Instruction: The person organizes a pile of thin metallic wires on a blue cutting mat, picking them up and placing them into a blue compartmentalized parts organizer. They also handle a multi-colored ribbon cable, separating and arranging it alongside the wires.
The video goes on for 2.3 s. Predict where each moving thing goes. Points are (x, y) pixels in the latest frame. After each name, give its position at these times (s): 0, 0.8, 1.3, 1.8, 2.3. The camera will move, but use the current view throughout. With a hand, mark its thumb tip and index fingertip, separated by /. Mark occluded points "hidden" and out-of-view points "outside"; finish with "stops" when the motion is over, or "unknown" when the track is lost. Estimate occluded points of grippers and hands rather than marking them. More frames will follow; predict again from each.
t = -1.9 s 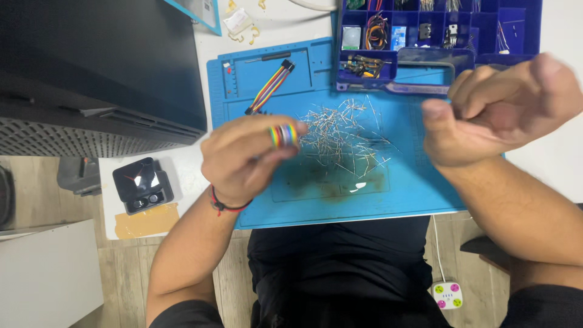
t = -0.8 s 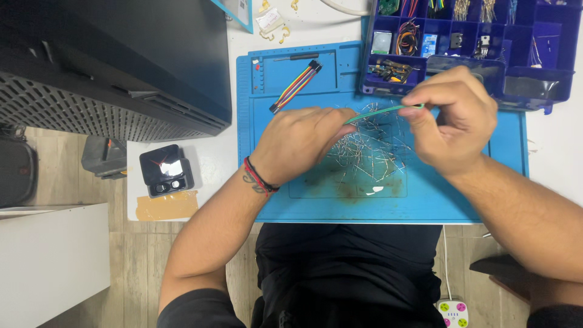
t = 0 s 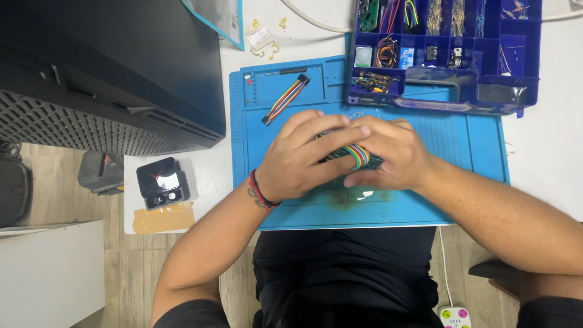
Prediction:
wide rainbow ribbon cable: (355, 155) (359, 146) (351, 144) (338, 125) (335, 127)
left hand: (355, 166)/(356, 162) (345, 158)/(354, 128) (331, 135)/(343, 124) (342, 171)/(334, 96) (338, 146)/(339, 118)
right hand: (352, 191)/(343, 146) (348, 156)/(343, 141) (355, 173)/(342, 140) (352, 146)/(351, 139) (348, 138)/(349, 116)

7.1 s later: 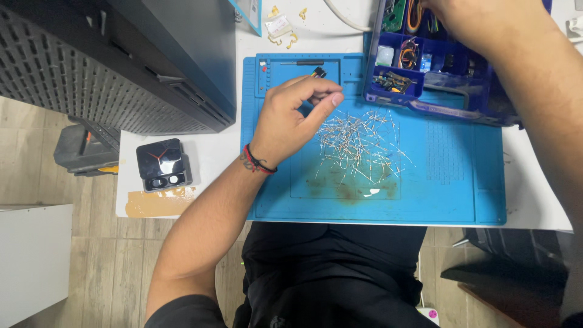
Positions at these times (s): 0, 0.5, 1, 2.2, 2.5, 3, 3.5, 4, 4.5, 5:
thin wire-lead resistor: hidden hidden hidden (352, 134) (358, 130) (362, 128) (364, 124) (371, 118) (368, 126) (367, 129)
left hand: (339, 101)/(342, 97) (330, 99)/(333, 92) (323, 110)/(323, 105) (346, 144)/(345, 137) (355, 140)/(355, 133) (358, 135)/(359, 134) (356, 128)/(364, 118) (368, 141)/(373, 116) (363, 132)/(368, 126) (364, 131)/(364, 133)

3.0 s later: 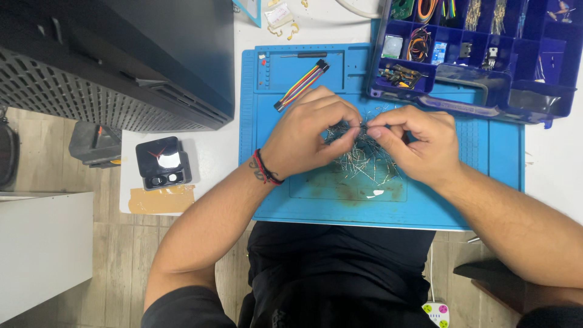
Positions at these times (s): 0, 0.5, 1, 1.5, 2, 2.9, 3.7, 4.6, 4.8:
thin wire-lead resistor: (364, 127) (366, 123) (374, 116) (370, 125) (368, 129) (370, 129) (366, 134) (370, 128) (370, 129)
left hand: (359, 135)/(360, 134) (357, 128)/(365, 118) (370, 142)/(374, 116) (364, 133)/(369, 126) (363, 132)/(364, 135) (363, 134)/(360, 138) (364, 141)/(362, 144) (365, 129)/(370, 125) (365, 129)/(371, 125)
right hand: (374, 130)/(373, 130) (372, 131)/(375, 127) (386, 119)/(393, 120) (371, 132)/(380, 130) (372, 133)/(378, 132) (381, 125)/(383, 131) (374, 131)/(373, 133) (372, 128)/(381, 133) (373, 130)/(381, 135)

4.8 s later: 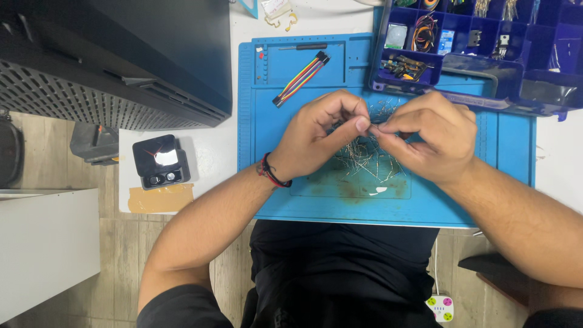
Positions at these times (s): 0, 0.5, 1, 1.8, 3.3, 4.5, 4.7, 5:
thin wire-lead resistor: (372, 126) (374, 129) (374, 119) (375, 126) outside hidden hidden hidden
thin wire-lead resistor: hidden hidden hidden hidden hidden (352, 110) (364, 115) (366, 118)
left hand: (366, 126)/(372, 121) (361, 128)/(361, 120) (367, 127)/(371, 120) (365, 130)/(372, 126) (345, 103)/(343, 100) (350, 114)/(346, 115) (357, 117)/(354, 116) (367, 128)/(360, 117)
right hand: (374, 127)/(383, 132) (374, 140)/(383, 129) (371, 131)/(380, 122) (379, 126)/(380, 126) outside (383, 119)/(390, 96) (367, 132)/(379, 107) (375, 123)/(379, 121)

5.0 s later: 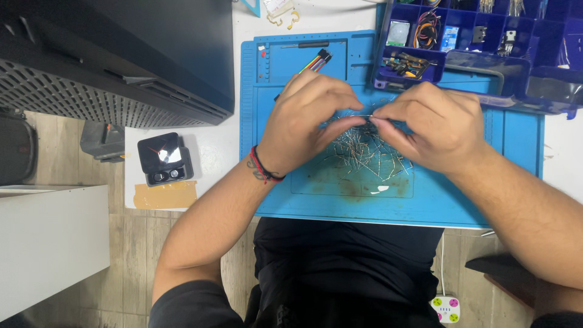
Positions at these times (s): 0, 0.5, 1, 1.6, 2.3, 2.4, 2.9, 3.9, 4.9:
thin wire-lead resistor: (366, 116) (365, 122) (372, 119) (372, 120) (370, 130) (372, 127) outside hidden hidden
left hand: (366, 125)/(359, 114) (359, 130)/(359, 129) (365, 128)/(372, 123) (367, 127)/(372, 123) (368, 135)/(365, 135) (367, 132)/(367, 133) (335, 93)/(334, 91) (318, 126)/(344, 106) (312, 118)/(338, 107)
right hand: (375, 121)/(380, 118) (376, 125)/(379, 123) (376, 119)/(379, 124) (376, 121)/(379, 121) (377, 129)/(379, 132) (380, 127)/(382, 130) (531, 5)/(532, 19) (410, 101)/(407, 84) (360, 152)/(364, 117)

